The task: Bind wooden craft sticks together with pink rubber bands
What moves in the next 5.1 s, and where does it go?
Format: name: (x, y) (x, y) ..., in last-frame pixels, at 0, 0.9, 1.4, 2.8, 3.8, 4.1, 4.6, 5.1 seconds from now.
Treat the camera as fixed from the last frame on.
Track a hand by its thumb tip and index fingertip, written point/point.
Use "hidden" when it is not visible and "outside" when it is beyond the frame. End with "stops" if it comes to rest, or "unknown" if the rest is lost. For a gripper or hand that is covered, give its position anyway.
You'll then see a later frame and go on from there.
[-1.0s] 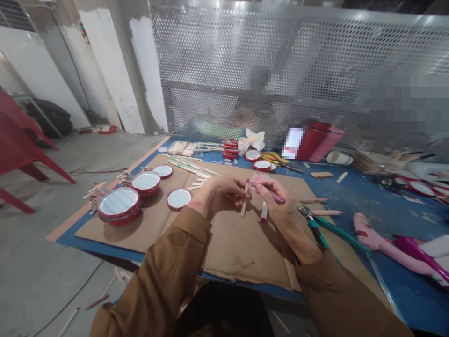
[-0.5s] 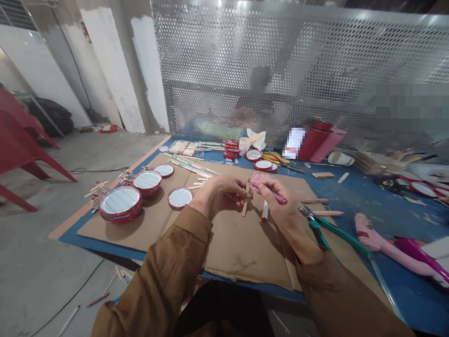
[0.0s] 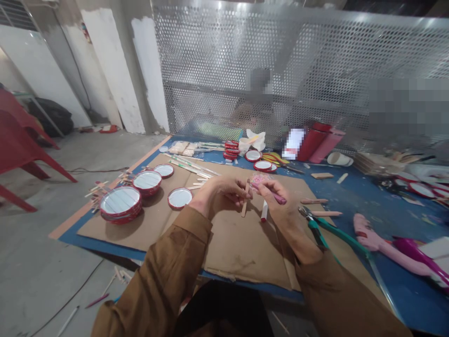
pink pen-shaped craft knife: (273, 195) (273, 195) (272, 195) (289, 180) (290, 190) (290, 188) (281, 184) (276, 187)
left hand: (254, 202)/(248, 199) (254, 203)/(248, 199) (255, 203)/(248, 199) (257, 199)/(249, 200) (255, 199)/(246, 202) (255, 198)/(245, 202) (263, 199)/(252, 203) (261, 198)/(250, 201)
right hand: (259, 184)/(257, 189) (259, 185)/(256, 188) (259, 184)/(256, 190) (277, 163)/(270, 173) (279, 172)/(271, 182) (277, 172)/(271, 177) (266, 174)/(266, 179) (264, 176)/(263, 189)

